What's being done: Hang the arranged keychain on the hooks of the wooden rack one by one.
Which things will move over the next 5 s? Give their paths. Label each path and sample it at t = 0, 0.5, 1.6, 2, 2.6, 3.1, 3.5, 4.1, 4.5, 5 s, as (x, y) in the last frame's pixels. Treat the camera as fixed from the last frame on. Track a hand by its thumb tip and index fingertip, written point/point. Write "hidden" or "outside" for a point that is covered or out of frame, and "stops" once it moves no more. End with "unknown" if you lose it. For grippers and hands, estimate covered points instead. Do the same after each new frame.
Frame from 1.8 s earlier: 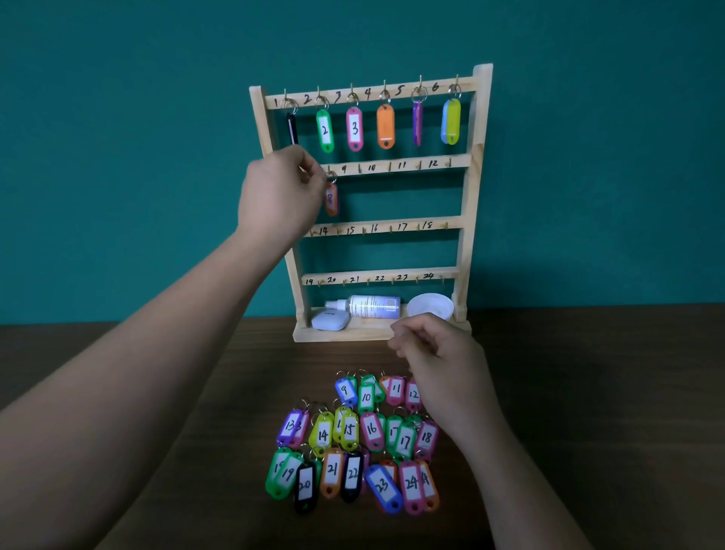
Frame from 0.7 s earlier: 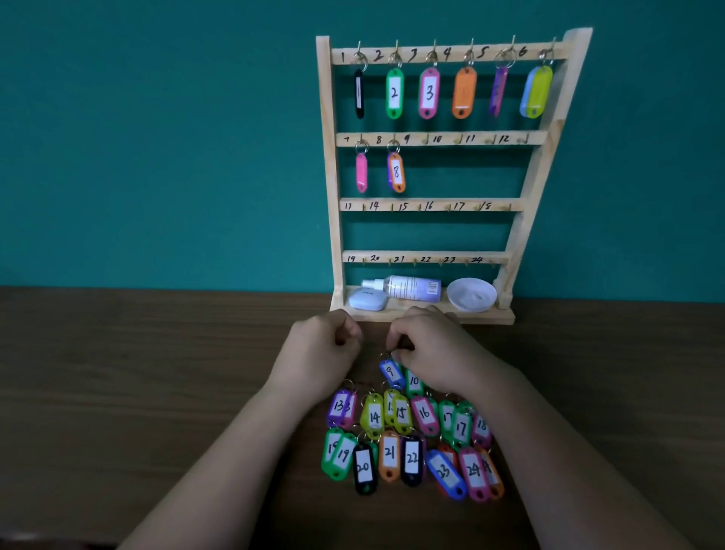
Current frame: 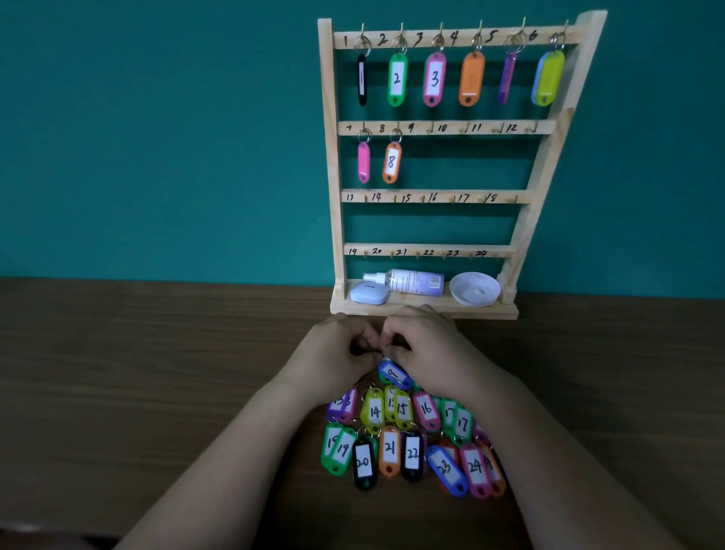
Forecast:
green key tag 9: (403, 374) (396, 364) (395, 331) (401, 322) (440, 174) (441, 150) (425, 161) stops
blue key tag 9: (394, 374) (387, 368) (384, 375) (379, 352) (381, 311) (375, 316) (371, 307) (388, 301) (410, 208) (425, 145)
left hand: (378, 356)/(378, 346) (372, 345)/(368, 346) (383, 360)/(370, 355) (381, 336)/(362, 334) (372, 288)/(385, 282) (373, 289)/(369, 290) (368, 279)/(365, 279) (358, 276)/(361, 257) (356, 280)/(366, 275) (380, 317)/(391, 314)
right hand: (386, 346)/(383, 351) (383, 337)/(381, 342) (398, 309)/(395, 305) (405, 299)/(399, 299) (444, 144)/(450, 147) (452, 124)/(438, 128) (449, 169)/(450, 157) (375, 278)/(373, 278) (414, 183)/(410, 189) (446, 122)/(437, 130)

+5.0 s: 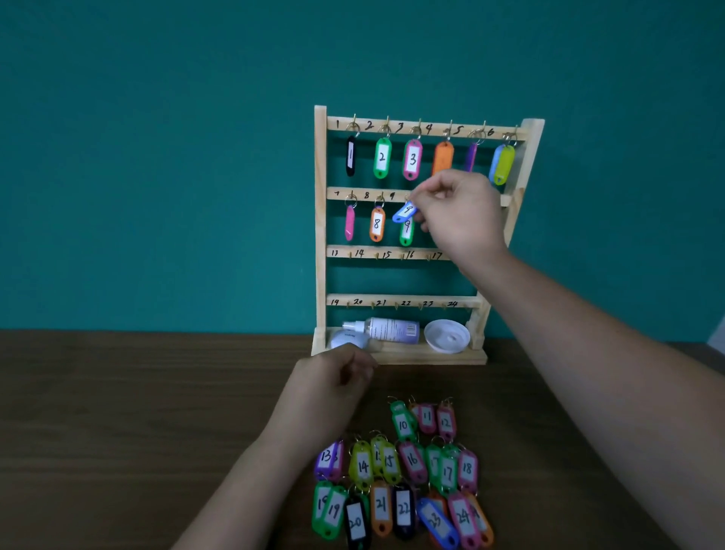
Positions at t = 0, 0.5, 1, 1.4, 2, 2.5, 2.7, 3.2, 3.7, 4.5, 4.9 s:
blue key tag 9: (404, 212) (407, 227) stops
green key tag 10: (402, 423) (402, 423) (402, 423) (402, 423) (394, 426) (395, 381) (397, 372) (418, 327) (447, 216) (434, 228) (434, 228)
green key tag 10: (410, 418) (410, 418) (410, 418) (410, 418) (403, 428) (393, 375) (386, 361) (384, 353) (392, 355) (397, 365) (393, 357)
left hand: (365, 368)/(376, 365) (374, 380)/(381, 374) (378, 394)/(385, 387) (379, 401)/(384, 394) (379, 401)/(385, 397) (379, 366)/(381, 367) (372, 350)/(370, 353) (364, 349)/(361, 348) (378, 356)/(373, 353) (383, 355)/(384, 351) (378, 348)/(377, 344)
right hand: (423, 194)/(415, 200) (430, 215)/(425, 219) (411, 336)/(410, 339) (405, 397)/(404, 390) (390, 405)/(394, 407) (404, 364)/(406, 365) (410, 355)/(410, 357) (420, 304)/(418, 307) (457, 189)/(454, 198) (454, 204)/(449, 212) (377, 305)/(382, 309)

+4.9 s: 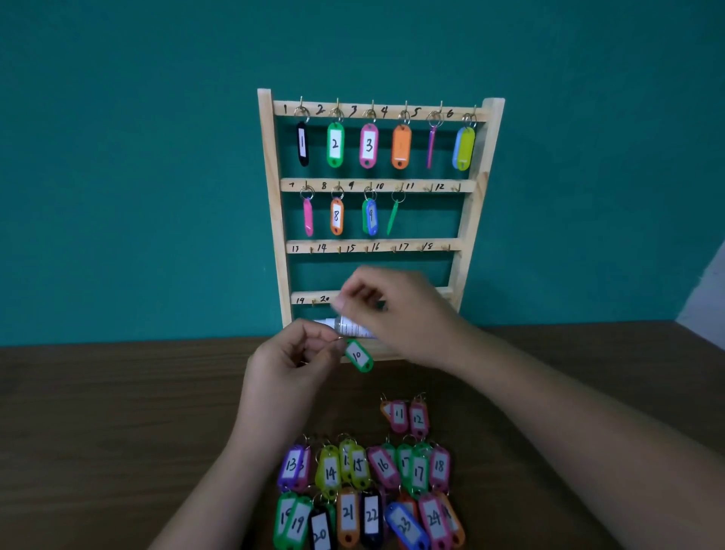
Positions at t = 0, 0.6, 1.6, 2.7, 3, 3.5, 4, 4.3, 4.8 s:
green key tag 10: (358, 356) (363, 306) (398, 219) stops
pink key tag 11: (399, 415) (399, 415) (399, 415) (399, 415) (398, 417) (395, 376) (423, 260) (439, 209) (429, 211)
orange key tag 11: (386, 411) (386, 411) (386, 411) (386, 411) (386, 421) (377, 386) (370, 375) (371, 377) (372, 380)
left hand: (341, 348)/(339, 344) (332, 343)/(336, 341) (338, 363)/(346, 362) (372, 403)/(389, 389) (369, 402)/(377, 401) (367, 359)/(369, 366) (355, 352)/(357, 353) (357, 353)/(360, 354) (359, 355)/(364, 356)
right hand: (337, 302)/(344, 306) (364, 284)/(364, 292) (422, 209)/(417, 206) (404, 403)/(400, 394) (399, 397)/(399, 396) (400, 360)/(399, 360) (428, 237)/(425, 239) (446, 185)/(442, 188) (448, 190)/(440, 197)

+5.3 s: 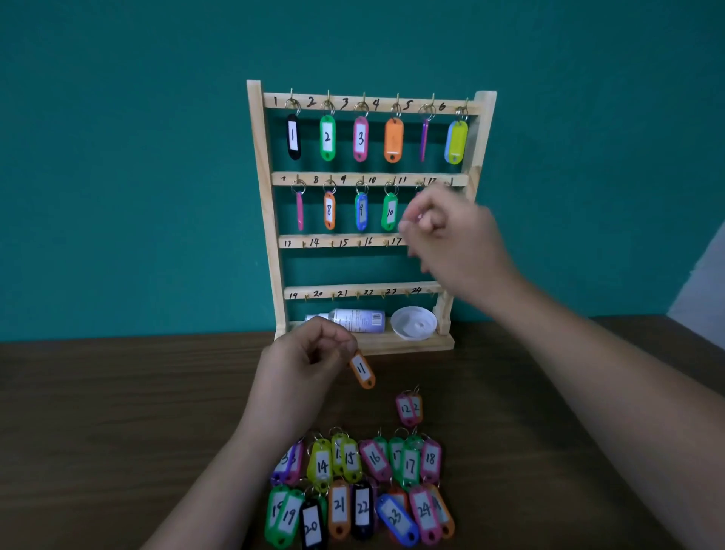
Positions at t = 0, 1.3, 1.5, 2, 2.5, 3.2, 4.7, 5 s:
orange key tag 11: (361, 370) (419, 199) (415, 196) (418, 213) stops
orange key tag 12: (418, 408) (418, 408) (418, 408) (418, 408) (418, 408) (410, 408) (402, 386) (421, 341)
pink key tag 12: (406, 409) (406, 409) (406, 409) (406, 409) (406, 409) (396, 406) (381, 391) (370, 375)
left hand: (349, 346)/(353, 347) (342, 342)/(350, 338) (343, 345)/(350, 343) (348, 356)/(357, 355) (378, 378)/(382, 380) (383, 398)/(385, 389) (373, 359)/(371, 366) (364, 350)/(367, 353)
right hand: (409, 224)/(412, 228) (437, 186)/(430, 195) (433, 184)/(429, 196) (431, 242)/(431, 250) (407, 382)/(401, 369) (399, 394)/(392, 384) (408, 368)/(410, 369) (423, 320)/(418, 318)

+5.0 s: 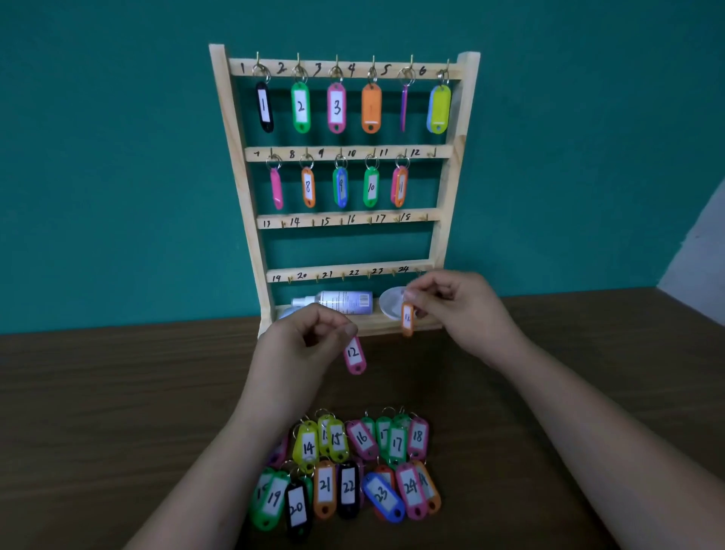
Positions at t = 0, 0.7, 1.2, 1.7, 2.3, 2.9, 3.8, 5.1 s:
orange key tag 12: (408, 319) (436, 174) (424, 184) (428, 184) (428, 184) (428, 184) hidden hidden
pink key tag 12: (353, 354) (354, 352) (354, 345) (350, 335) (431, 182) stops
pink key tag 13: (279, 452) (279, 452) (279, 452) (279, 452) (279, 452) (279, 452) (279, 452) (277, 431)
left hand: (348, 329)/(351, 333) (347, 329)/(349, 332) (347, 322)/(349, 329) (334, 317)/(339, 317) (337, 326)/(341, 327) (331, 329)/(336, 331) (271, 392)/(274, 390) (278, 397)/(271, 405)
right hand: (410, 298)/(405, 296) (443, 144)/(444, 149) (435, 179)/(436, 184) (350, 310)/(349, 315) (445, 157)/(440, 170) (448, 157)/(444, 170) (303, 353)/(304, 357) (281, 405)/(291, 407)

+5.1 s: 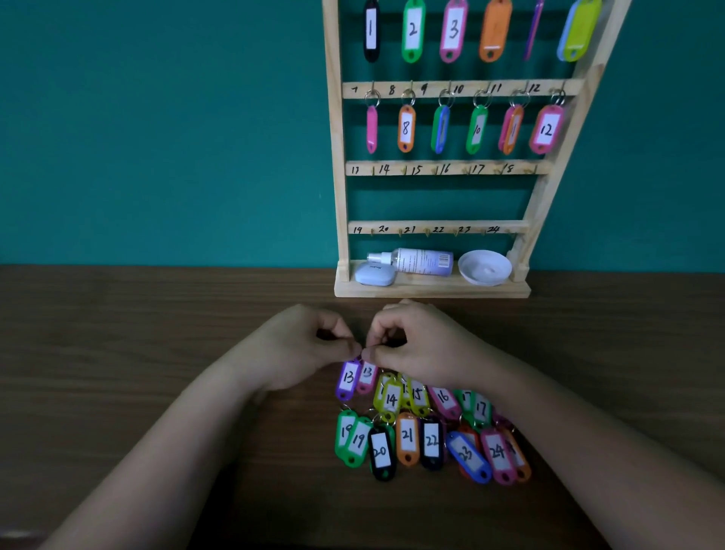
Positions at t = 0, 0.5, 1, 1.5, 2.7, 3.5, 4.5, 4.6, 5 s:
purple key tag 13: (348, 379) (367, 241) (383, 190) (373, 197) (377, 183) (377, 183) hidden hidden hidden
pink key tag 13: (367, 376) (398, 311) (399, 318) (404, 312) (404, 211) (381, 198) stops
left hand: (360, 346)/(353, 353) (361, 218)/(363, 229) (365, 164)/(370, 170) (358, 183)/(365, 191) (391, 197)/(392, 209) (379, 195)/(374, 212) (384, 348)/(380, 354) (386, 352)/(379, 359) (396, 366)/(386, 371)
right hand: (362, 355)/(372, 357) (394, 299)/(399, 307) (397, 301)/(403, 305) (398, 300)/(403, 304) (427, 266)/(425, 265) (414, 285)/(414, 285) (385, 379)/(394, 366) stops

